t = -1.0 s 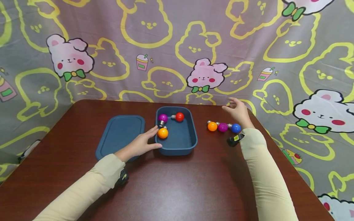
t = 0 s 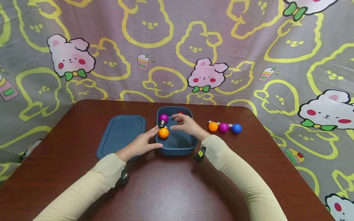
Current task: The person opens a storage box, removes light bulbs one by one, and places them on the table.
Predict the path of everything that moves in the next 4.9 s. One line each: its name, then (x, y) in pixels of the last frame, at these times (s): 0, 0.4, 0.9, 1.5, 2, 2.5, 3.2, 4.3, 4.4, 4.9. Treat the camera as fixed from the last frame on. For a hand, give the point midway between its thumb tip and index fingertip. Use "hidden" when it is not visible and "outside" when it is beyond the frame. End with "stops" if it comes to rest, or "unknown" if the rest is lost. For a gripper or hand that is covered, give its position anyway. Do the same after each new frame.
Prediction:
orange light bulb: (164, 132) (164, 132) (164, 134) (164, 139) (177, 127) (199, 122) (216, 135) (217, 139) stops
right hand: (170, 122) (164, 132) (161, 135) (163, 136) (177, 126) (199, 121) (216, 133) (216, 137) stops

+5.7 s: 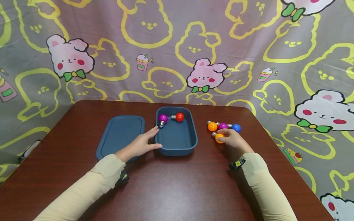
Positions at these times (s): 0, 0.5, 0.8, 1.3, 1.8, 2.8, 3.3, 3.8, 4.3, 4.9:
purple light bulb: (163, 120) (163, 120) (163, 120) (163, 120) (163, 120) (163, 120) (162, 123) (165, 125) (187, 111) (221, 114)
right hand: (217, 136) (219, 136) (220, 134) (222, 118) (197, 102) (161, 116) (160, 120) (163, 122) (185, 109) (220, 112)

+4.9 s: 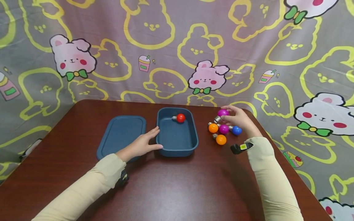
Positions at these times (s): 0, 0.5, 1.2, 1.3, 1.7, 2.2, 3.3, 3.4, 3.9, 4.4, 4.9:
purple light bulb: (222, 115) (237, 129) (238, 140) stops
right hand: (221, 113) (236, 127) (237, 138) (237, 138) (237, 138) (238, 138) (239, 112) (233, 107) (204, 97) (183, 104) (175, 112)

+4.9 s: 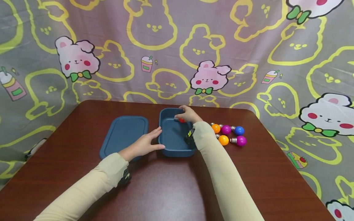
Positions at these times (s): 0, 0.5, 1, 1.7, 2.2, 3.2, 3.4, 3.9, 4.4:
red light bulb: (181, 119) (181, 119) (180, 122) (213, 111) (245, 120) (252, 139) (251, 139) (252, 140) hidden
right hand: (177, 112) (176, 118) (177, 121) (210, 109) (244, 118) (252, 138) stops

